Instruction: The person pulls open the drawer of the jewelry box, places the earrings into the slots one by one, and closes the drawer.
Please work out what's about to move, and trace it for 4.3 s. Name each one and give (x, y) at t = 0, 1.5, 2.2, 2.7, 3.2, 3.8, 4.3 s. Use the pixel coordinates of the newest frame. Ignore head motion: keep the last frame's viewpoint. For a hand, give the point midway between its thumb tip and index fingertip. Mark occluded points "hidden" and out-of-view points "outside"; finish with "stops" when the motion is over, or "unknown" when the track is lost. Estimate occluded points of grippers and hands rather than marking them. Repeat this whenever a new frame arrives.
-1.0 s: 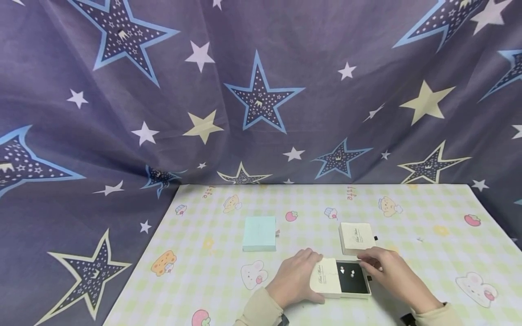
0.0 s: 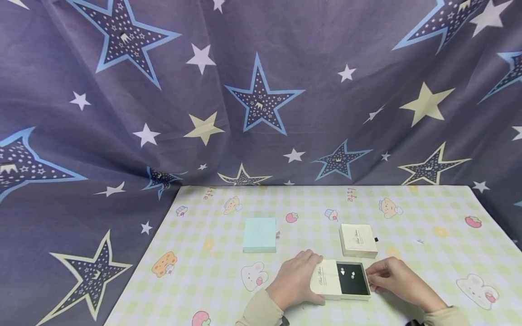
cream drawer jewelry box: (329, 278) (326, 279) (326, 279) (326, 279) (325, 278) (318, 256) (311, 243)
left hand: (316, 279) (316, 279) (316, 279) (316, 279) (317, 279) (308, 254) (303, 241)
right hand: (358, 278) (332, 278) (328, 270) (322, 271) (321, 278) (313, 255) (307, 244)

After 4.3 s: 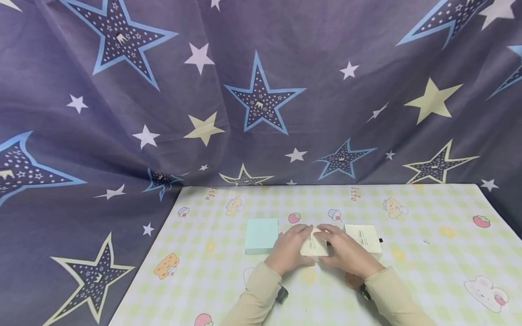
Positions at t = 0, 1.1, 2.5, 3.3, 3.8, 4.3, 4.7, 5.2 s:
mint green drawer jewelry box: (262, 235) (262, 235) (265, 233) (265, 233) (269, 234) (281, 247) (296, 264) (306, 274)
left hand: (306, 242) (285, 238) (261, 235) (261, 235) (264, 234) (276, 247) (289, 262) (300, 273)
right hand: (309, 245) (293, 239) (270, 241) (270, 243) (273, 239) (287, 253) (302, 270) (312, 281)

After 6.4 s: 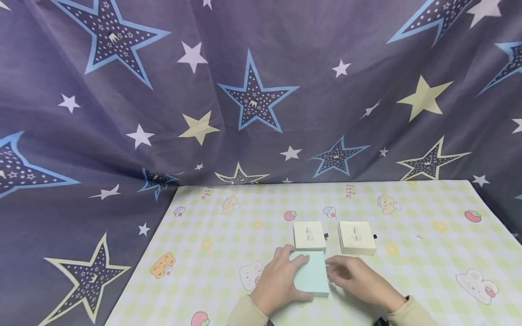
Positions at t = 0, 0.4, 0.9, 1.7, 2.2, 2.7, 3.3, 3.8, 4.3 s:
right hand: (319, 269) (320, 273) (321, 277) (336, 278) (346, 279) (352, 278) (357, 273) (374, 249) (394, 234)

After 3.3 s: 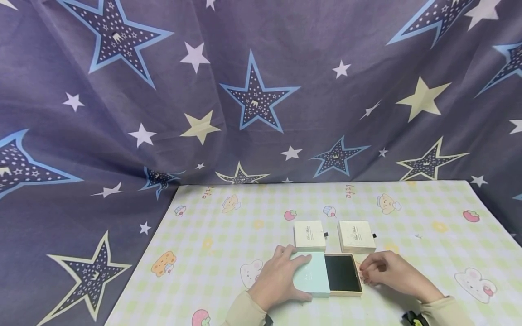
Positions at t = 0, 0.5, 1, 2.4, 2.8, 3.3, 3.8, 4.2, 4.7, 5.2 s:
small silver star earring: (417, 235) hidden hidden (415, 236) (415, 237) (414, 235) (405, 235) (394, 239) (374, 248) (358, 259)
right hand: (356, 271) (374, 247) (393, 233) (407, 237) (408, 237) (407, 234) (398, 234) (386, 238) (367, 250) (353, 259)

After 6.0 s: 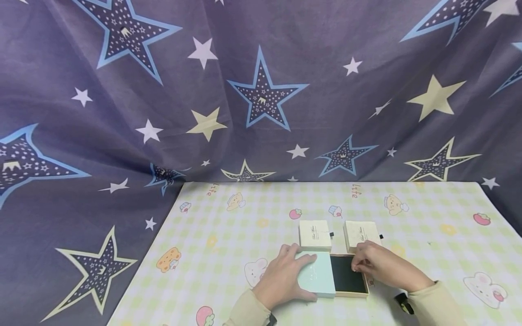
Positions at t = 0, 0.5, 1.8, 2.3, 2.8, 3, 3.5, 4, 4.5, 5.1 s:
right hand: (346, 269) (339, 270) (341, 264) (364, 249) (394, 240) (403, 240) (407, 245) (413, 246) (416, 249) (416, 249)

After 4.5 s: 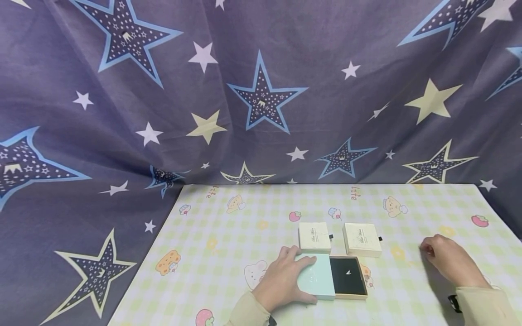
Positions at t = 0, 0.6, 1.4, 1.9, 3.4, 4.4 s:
small silver star earring: (424, 248) (422, 251) (397, 250) (380, 254) (339, 270) (334, 272)
right hand: (415, 251) (415, 251) (390, 251) (374, 255) (331, 270) (326, 271)

